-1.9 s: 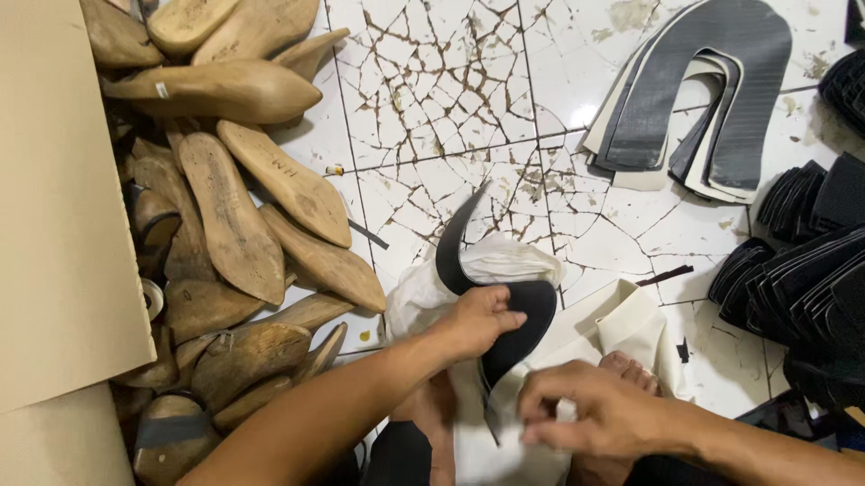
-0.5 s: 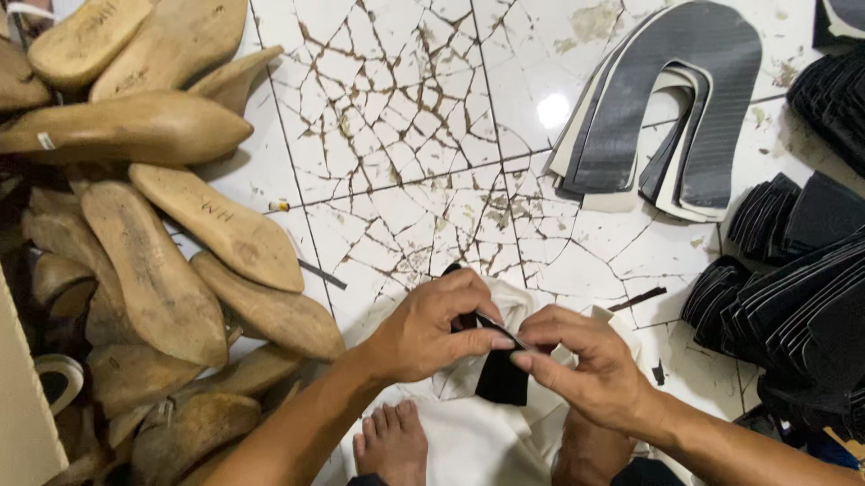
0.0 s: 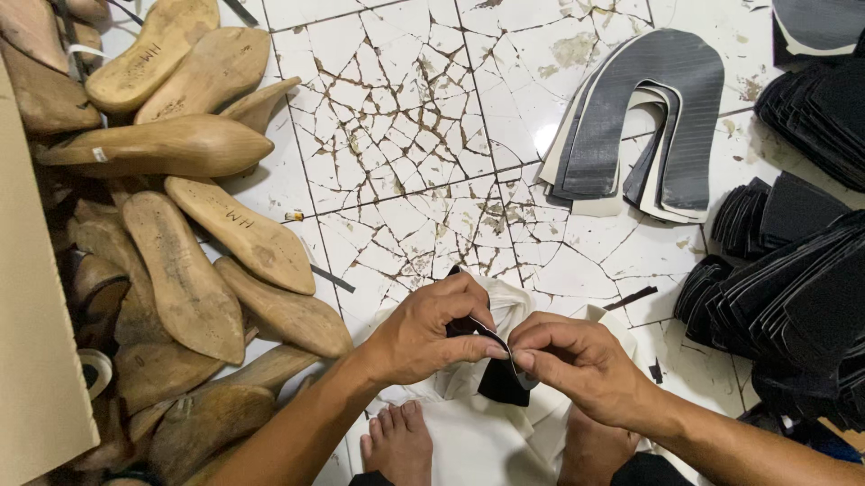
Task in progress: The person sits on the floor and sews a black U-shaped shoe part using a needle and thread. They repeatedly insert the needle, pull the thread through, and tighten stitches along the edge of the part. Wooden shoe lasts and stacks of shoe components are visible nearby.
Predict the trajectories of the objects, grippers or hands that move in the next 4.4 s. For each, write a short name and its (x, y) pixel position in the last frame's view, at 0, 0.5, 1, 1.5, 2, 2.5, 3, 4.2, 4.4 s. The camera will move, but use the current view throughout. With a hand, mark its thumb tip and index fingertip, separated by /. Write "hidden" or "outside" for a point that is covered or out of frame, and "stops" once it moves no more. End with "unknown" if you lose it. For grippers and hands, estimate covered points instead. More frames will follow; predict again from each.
black U-shaped shoe upper piece: (500, 371) (489, 375) (486, 379) (483, 378) (476, 270) (519, 260) (521, 269) (498, 293) (503, 297)
left hand: (495, 359)/(488, 337) (488, 365)/(477, 342) (488, 370)/(474, 345) (485, 361)/(469, 339) (407, 235)/(384, 205) (480, 378)/(474, 364) (471, 347)/(462, 355) (472, 361)/(479, 323) (479, 371)/(480, 350)
right hand: (524, 358)/(510, 364) (519, 366)/(504, 369) (516, 367)/(502, 374) (511, 368)/(496, 363) (507, 352)/(495, 348) (510, 325)/(499, 322) (513, 328)/(522, 350) (519, 361)/(504, 361) (507, 360)/(495, 368)

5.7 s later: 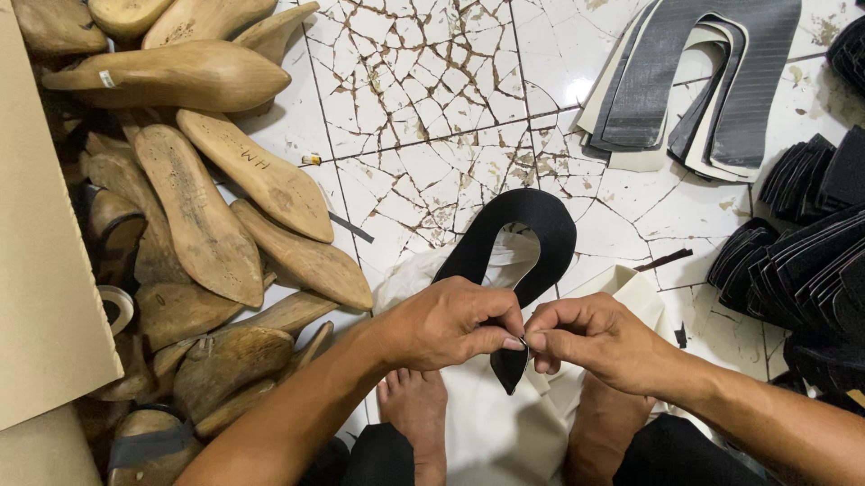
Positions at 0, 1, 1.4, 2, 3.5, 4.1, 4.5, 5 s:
black U-shaped shoe upper piece: (546, 267) (549, 276) (546, 280) (547, 287) (547, 288) (558, 288) (559, 290) (546, 283)
left hand: (516, 349)/(513, 334) (512, 363)/(507, 348) (511, 366)/(506, 351) (511, 372)/(506, 358) (522, 342)/(522, 343) (519, 346)/(518, 351) (524, 346)/(513, 346) (489, 281)/(495, 286)
right hand: (537, 340)/(530, 352) (537, 348)/(530, 366) (538, 360)/(533, 373) (536, 369)/(535, 379) (541, 344)/(538, 346) (540, 347)/(540, 347) (539, 345)/(540, 347) (526, 350)/(530, 329)

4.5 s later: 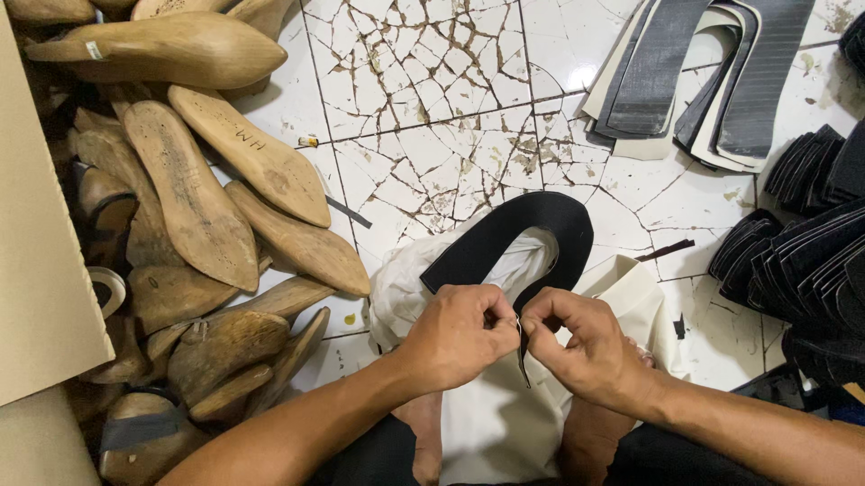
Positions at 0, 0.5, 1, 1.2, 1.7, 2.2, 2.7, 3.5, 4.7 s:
black U-shaped shoe upper piece: (554, 274) (541, 266) (556, 241) stops
left hand: (516, 330)/(504, 330) (483, 263)/(489, 269) (499, 292)/(500, 280) (497, 302)/(495, 291) (505, 302)/(502, 296) (512, 293)/(507, 290) (514, 298)/(509, 293) (513, 293)/(504, 248) (515, 299)/(513, 295)
right hand: (532, 329)/(533, 332) (518, 334)/(522, 313) (529, 310)/(518, 313) (528, 308)/(515, 314) (532, 302)/(516, 310) (538, 293)/(523, 304) (538, 296)/(524, 305) (541, 294)/(535, 301) (535, 299)/(532, 297)

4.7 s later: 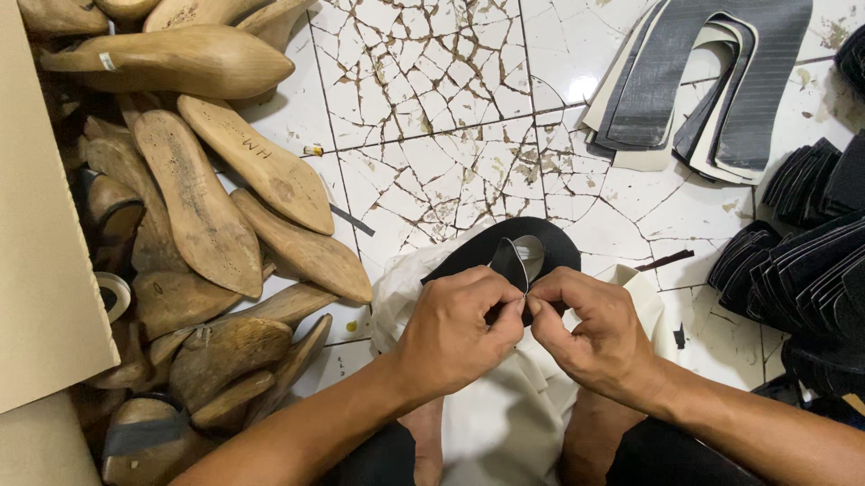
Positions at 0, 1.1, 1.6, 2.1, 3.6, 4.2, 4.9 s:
right hand: (536, 308)/(533, 307) (532, 311)/(530, 310) (535, 307)/(531, 306) (537, 308)/(532, 308) (542, 315)/(536, 310) (542, 315)/(538, 313) (537, 324)/(538, 324)

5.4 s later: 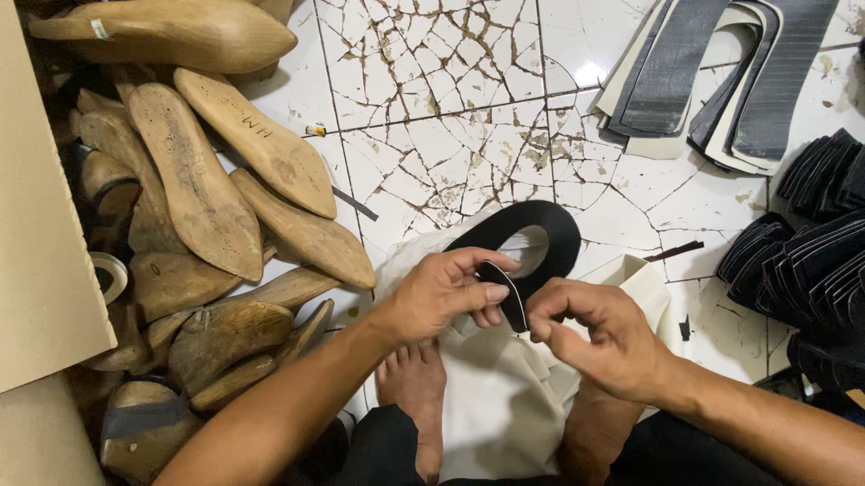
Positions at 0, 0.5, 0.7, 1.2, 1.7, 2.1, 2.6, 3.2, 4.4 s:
black U-shaped shoe upper piece: (551, 262) (538, 248) (538, 250) (539, 254) (539, 255) (541, 253) (539, 249) (529, 241) (526, 233)
left hand: (501, 291)/(516, 269) (511, 319)/(535, 281) (512, 319)/(532, 282) (515, 320)/(534, 287) (516, 317)/(535, 285) (518, 317)/(538, 284) (517, 314)/(534, 283) (519, 309)/(531, 290) (519, 298)/(524, 287)
right hand: (544, 327)/(538, 327) (541, 321)/(527, 326) (541, 321)/(529, 327) (542, 322)/(531, 326) (543, 320)/(532, 325) (546, 319)/(534, 323) (545, 316)/(535, 322) (545, 311)/(534, 319) (544, 300)/(533, 305)

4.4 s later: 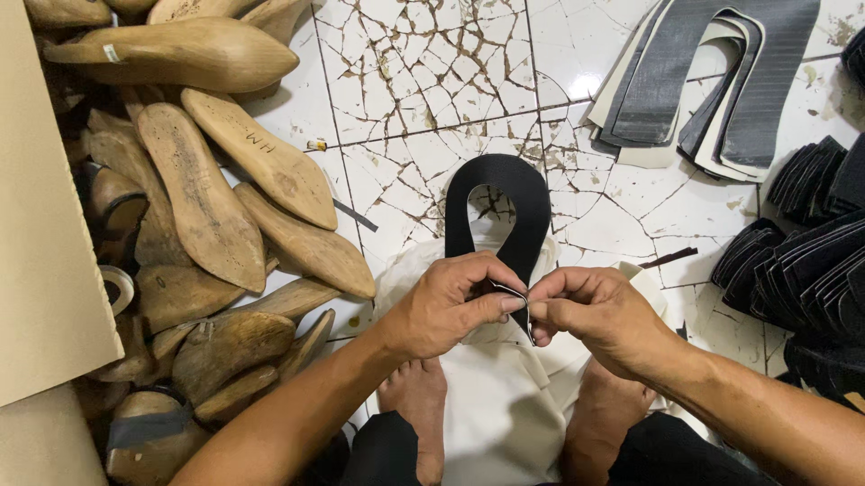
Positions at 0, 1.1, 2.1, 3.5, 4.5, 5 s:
black U-shaped shoe upper piece: (522, 243) (512, 235) (511, 234) (512, 227) (513, 233) (515, 235)
left hand: (515, 306)/(521, 296) (516, 302)/(518, 288) (517, 299)/(518, 282) stops

